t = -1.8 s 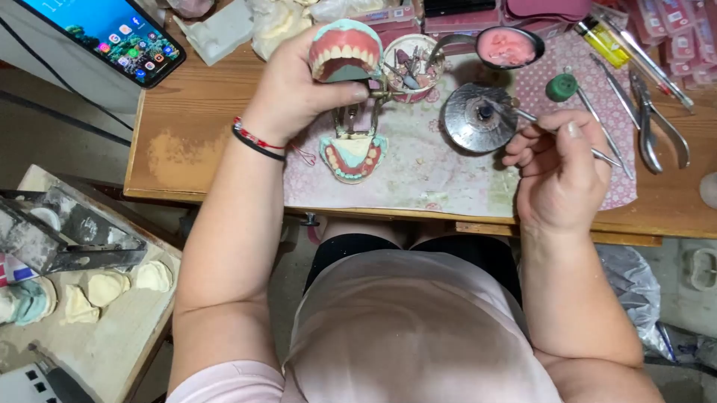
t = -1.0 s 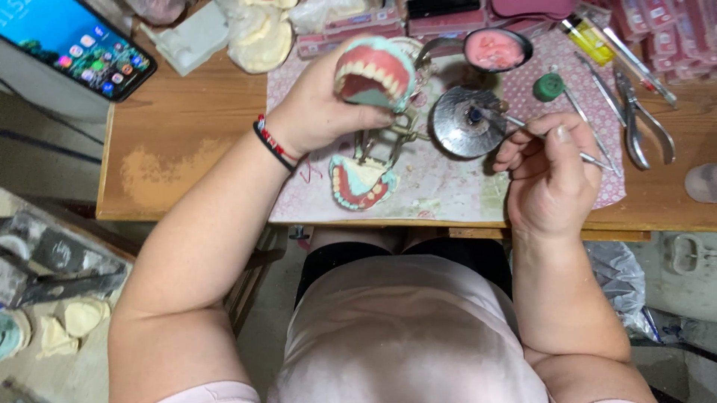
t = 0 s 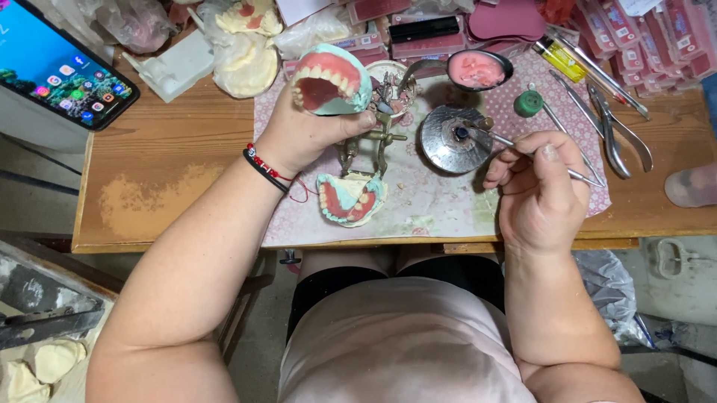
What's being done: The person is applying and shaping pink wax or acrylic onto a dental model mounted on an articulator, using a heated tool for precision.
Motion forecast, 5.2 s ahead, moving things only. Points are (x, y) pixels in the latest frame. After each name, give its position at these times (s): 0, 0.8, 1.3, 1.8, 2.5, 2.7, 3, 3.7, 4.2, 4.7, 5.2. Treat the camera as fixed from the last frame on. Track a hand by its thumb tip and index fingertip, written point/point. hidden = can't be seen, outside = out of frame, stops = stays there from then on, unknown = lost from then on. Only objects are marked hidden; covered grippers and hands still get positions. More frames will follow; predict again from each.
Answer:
metal wax spatula: (536, 156) (540, 113) (540, 150) (528, 155) (525, 157) (525, 157) (525, 157) (524, 157) (524, 156) (524, 157) (480, 207)
left hand: (372, 119)/(355, 90) (373, 118)/(368, 96) (374, 110)/(373, 96) (372, 107)/(360, 110) (375, 109)/(355, 104) (373, 110)/(363, 111) (371, 109)/(361, 110) (371, 108)/(362, 105) (371, 106)/(362, 108) (370, 106)/(360, 106) (377, 110)/(361, 92)
right hand: (542, 147)/(524, 150) (546, 104)/(526, 100) (567, 138)/(521, 132) (529, 146)/(515, 145) (525, 147)/(511, 147) (525, 148)/(511, 147) (525, 149)/(510, 148) (526, 148)/(512, 149) (519, 146)/(511, 146) (520, 147)/(510, 148) (483, 201)/(459, 202)

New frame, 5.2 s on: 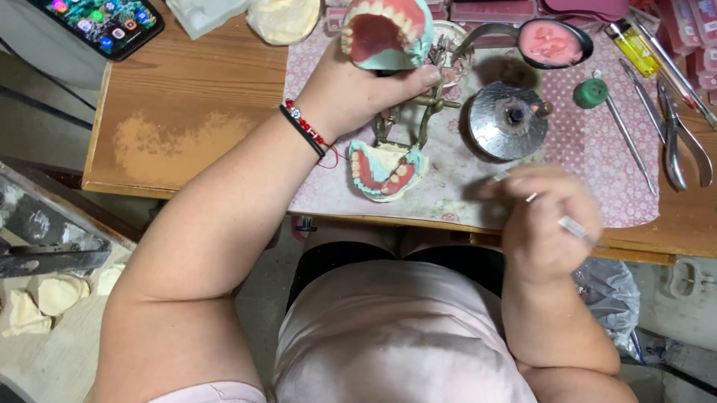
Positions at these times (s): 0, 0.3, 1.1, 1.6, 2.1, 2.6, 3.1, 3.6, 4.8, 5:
metal wax spatula: (538, 201) (454, 227) (450, 229) (451, 232) (449, 232) (445, 231) (455, 216) (455, 223) (451, 227) (445, 225)
left hand: (437, 77)/(420, 53) (435, 80)/(415, 61) (436, 73)/(398, 84) (435, 73)/(394, 84) (431, 71)/(394, 82) (431, 69)/(394, 80) (429, 69)/(408, 64) (429, 68)/(394, 78) (428, 66)/(399, 81) (429, 67)/(391, 77)
right hand: (545, 195)/(511, 193) (453, 233)/(429, 215) (450, 235)/(428, 221) (450, 239)/(430, 224) (449, 246)/(429, 226) (443, 242)/(423, 225) (457, 225)/(428, 215) (459, 232)/(430, 219) (453, 239)/(430, 218) (444, 239)/(424, 214)

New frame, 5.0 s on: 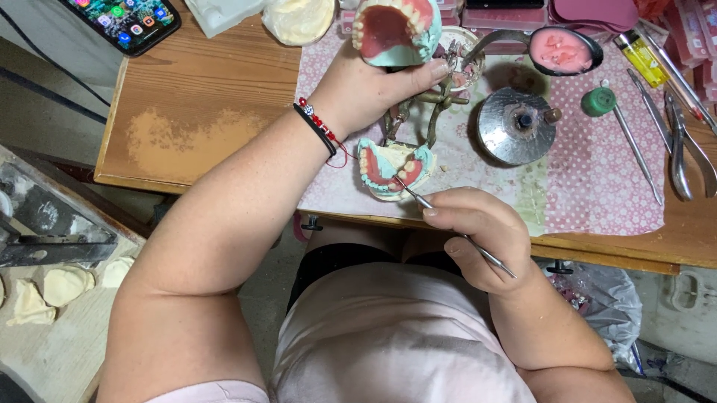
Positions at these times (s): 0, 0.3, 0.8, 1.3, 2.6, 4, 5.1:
metal wax spatula: (454, 226) (456, 229) (455, 235) (453, 237) (475, 230) (599, 158) (599, 158)
right hand: (453, 240)/(433, 215) (457, 245)/(435, 221) (454, 252)/(434, 229) (453, 251)/(430, 229) (476, 234)/(448, 219) (534, 170)/(538, 173) (440, 144)/(428, 134)

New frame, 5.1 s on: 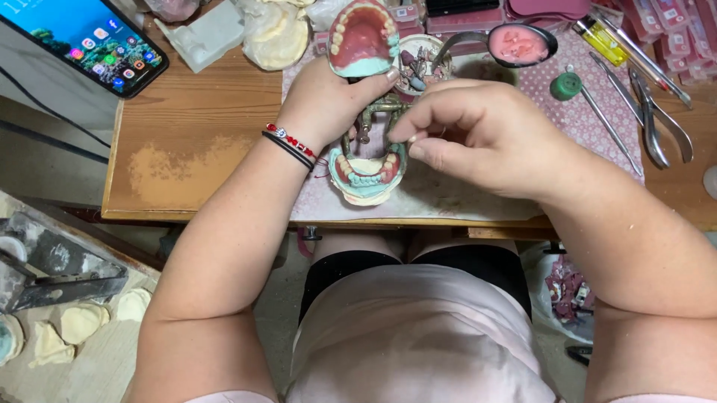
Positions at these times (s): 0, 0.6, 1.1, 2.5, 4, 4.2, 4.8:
right hand: (408, 147)/(398, 139) (392, 167)/(370, 157) (389, 169)/(371, 158) (392, 164)/(378, 162) (391, 161)/(379, 163) (394, 159)/(387, 161) (395, 159)/(389, 164)

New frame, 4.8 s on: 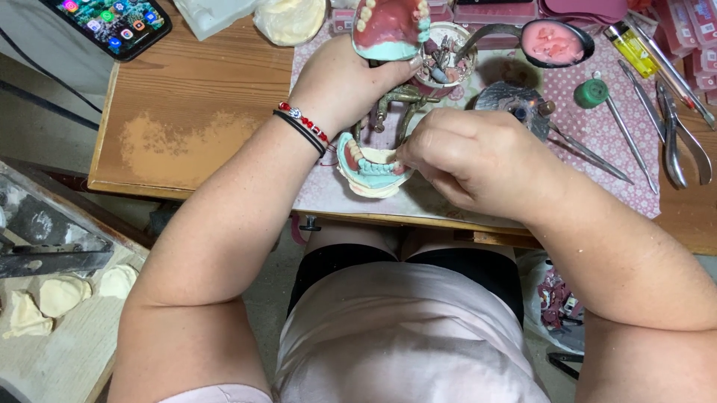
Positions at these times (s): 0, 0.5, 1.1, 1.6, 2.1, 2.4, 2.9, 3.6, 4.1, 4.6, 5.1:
dental models on hinged articulator: (384, 100) (384, 100) (384, 99) (384, 97) (384, 98) (385, 97) (380, 97) (416, 124) (432, 150) (437, 159) (429, 162)
left hand: (419, 63)/(397, 68) (417, 63)/(398, 67) (416, 64)/(399, 67) (416, 63)/(398, 68) (416, 63)/(398, 67) (416, 63)/(397, 67) (415, 63)/(402, 59) (430, 90)/(441, 23) (442, 116)/(466, 79) (443, 119)/(470, 91) (362, 194)/(431, 95)
right hand: (411, 154)/(403, 160) (421, 148)/(405, 162) (425, 150)/(404, 161) (426, 149)/(403, 159) (409, 154)/(396, 151) (411, 152)/(400, 158) (443, 162)/(438, 96) (415, 225)/(478, 114) (420, 227)/(482, 121) (417, 236)/(485, 130) (401, 228)/(486, 162)

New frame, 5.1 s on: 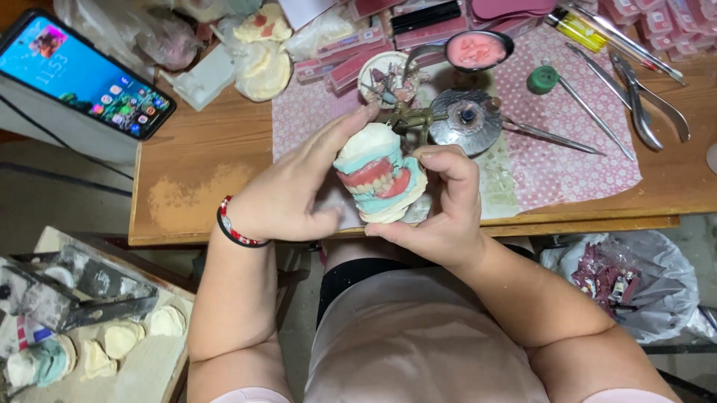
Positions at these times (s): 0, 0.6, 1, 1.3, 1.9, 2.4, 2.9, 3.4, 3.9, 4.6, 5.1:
dental models on hinged articulator: (382, 170) (374, 183) (369, 184) (356, 182) (349, 180) (24, 288) (4, 397) (258, 207) (359, 157) stops
metal wax spatula: (551, 137) (551, 137) (551, 137) (551, 137) (551, 137) (551, 137) (551, 137) (565, 120) (580, 102) (512, 182) (557, 96)
round metal alcohol burner: (465, 121) (465, 121) (465, 121) (465, 121) (465, 121) (465, 121) (465, 121) (465, 121) (465, 121) (470, 125) (472, 95)
left hand: (334, 208)/(368, 116) (386, 227)/(354, 136) (379, 222)/(351, 139) (369, 224)/(339, 133) (363, 233)/(324, 134) (110, 300)/outside outside (304, 256)/(202, 182) (395, 201)/(314, 118) (389, 205)/(314, 132) (386, 200)/(323, 131)
right hand: (373, 232)/(429, 161) (371, 248)/(420, 175) (374, 250)/(414, 168) (378, 237)/(395, 134) (378, 238)/(400, 139) (305, 241)/(340, 156) (189, 375)/(184, 367) (538, 126)/(531, 131) (606, 132)/(572, 122) (520, 162)/(493, 187) (563, 80)/(524, 89)

